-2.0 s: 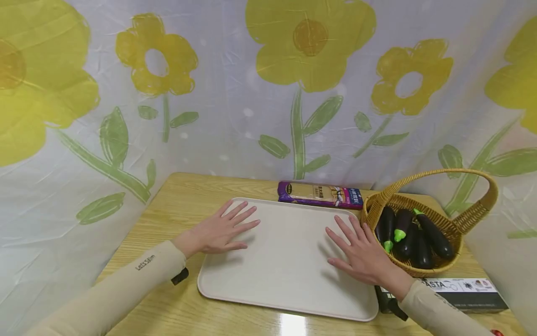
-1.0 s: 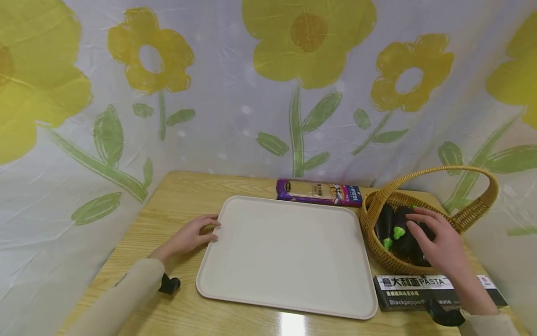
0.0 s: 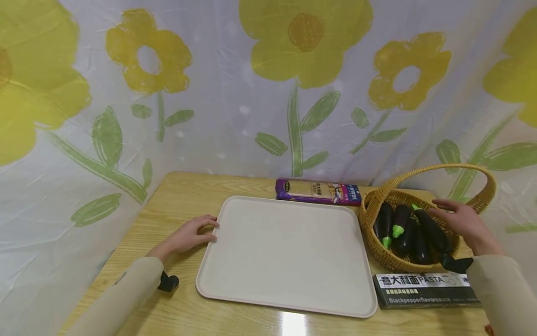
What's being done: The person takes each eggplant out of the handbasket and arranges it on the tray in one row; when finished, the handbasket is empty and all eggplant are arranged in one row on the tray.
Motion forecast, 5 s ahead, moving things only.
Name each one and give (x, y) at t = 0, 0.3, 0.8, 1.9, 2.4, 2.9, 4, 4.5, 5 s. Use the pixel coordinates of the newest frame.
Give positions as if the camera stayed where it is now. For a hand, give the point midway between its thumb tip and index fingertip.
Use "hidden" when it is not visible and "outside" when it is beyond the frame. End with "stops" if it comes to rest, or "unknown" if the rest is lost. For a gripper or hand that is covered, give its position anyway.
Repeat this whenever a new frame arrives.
dark purple eggplant with green stem: (432, 231) (432, 231) (432, 229) (428, 230) (418, 241) (397, 263) (292, 238) (256, 236) (247, 238)
right hand: (421, 203) (419, 210) (419, 220) (413, 218) (403, 230) (381, 248) (281, 229) (246, 228) (238, 228)

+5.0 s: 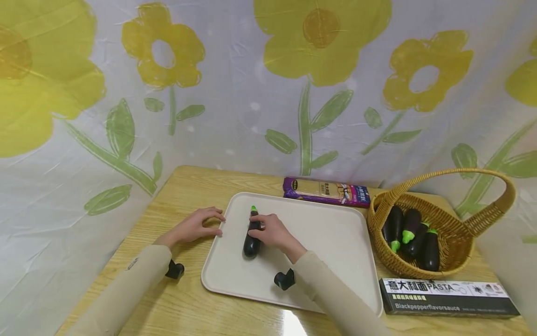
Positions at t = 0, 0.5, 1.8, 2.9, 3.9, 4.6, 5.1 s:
right hand: (244, 225) (242, 225) (242, 226) (283, 249) (366, 230) (405, 208) (404, 206)

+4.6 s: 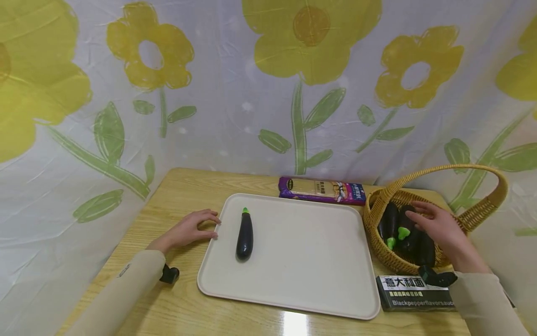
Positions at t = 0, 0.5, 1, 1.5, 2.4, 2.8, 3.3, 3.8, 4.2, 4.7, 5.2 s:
long purple eggplant with green stem: (406, 220) (406, 220) (406, 220) (407, 220) (406, 221) (407, 221) (408, 217) (411, 218) (410, 229) (406, 242) (393, 251)
right hand: (400, 205) (399, 203) (402, 204) (394, 212) (394, 216) (396, 217) (395, 212) (397, 212) (398, 224) (400, 239) (389, 246)

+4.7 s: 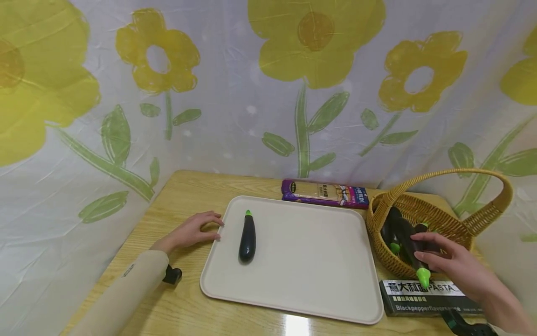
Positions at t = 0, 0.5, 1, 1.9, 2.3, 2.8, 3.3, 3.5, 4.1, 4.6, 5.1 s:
long purple eggplant with green stem: (409, 245) (397, 254) (368, 243) (292, 236) (273, 234) (264, 234) stops
right hand: (403, 243) (392, 249) (362, 239) (283, 233) (264, 231) (256, 229) (255, 229) (255, 229) (257, 229) (273, 239) (302, 274)

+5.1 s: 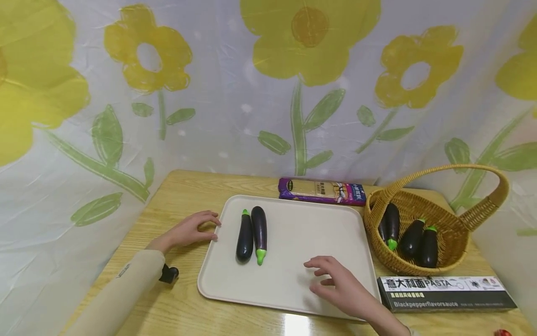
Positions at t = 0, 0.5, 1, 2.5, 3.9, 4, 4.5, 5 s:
dark purple eggplant with green stem: (429, 247) (429, 247) hidden hidden (427, 231) (426, 228) (417, 224) (414, 235)
right hand: (300, 273) (336, 267) (393, 221) unknown

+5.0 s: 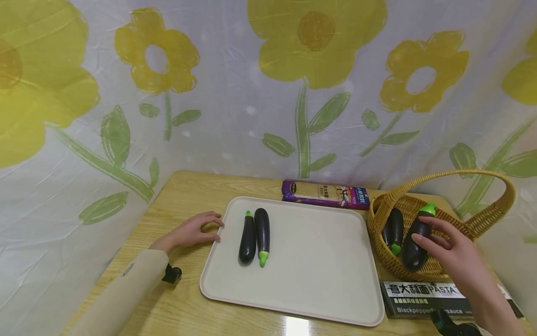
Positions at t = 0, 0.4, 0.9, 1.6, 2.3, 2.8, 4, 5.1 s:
dark purple eggplant with green stem: (418, 239) (402, 240) (342, 238) (283, 240) (278, 240) stops
right hand: (406, 224) (390, 226) (331, 226) (273, 230) (267, 234) (266, 233) (271, 237) (270, 237)

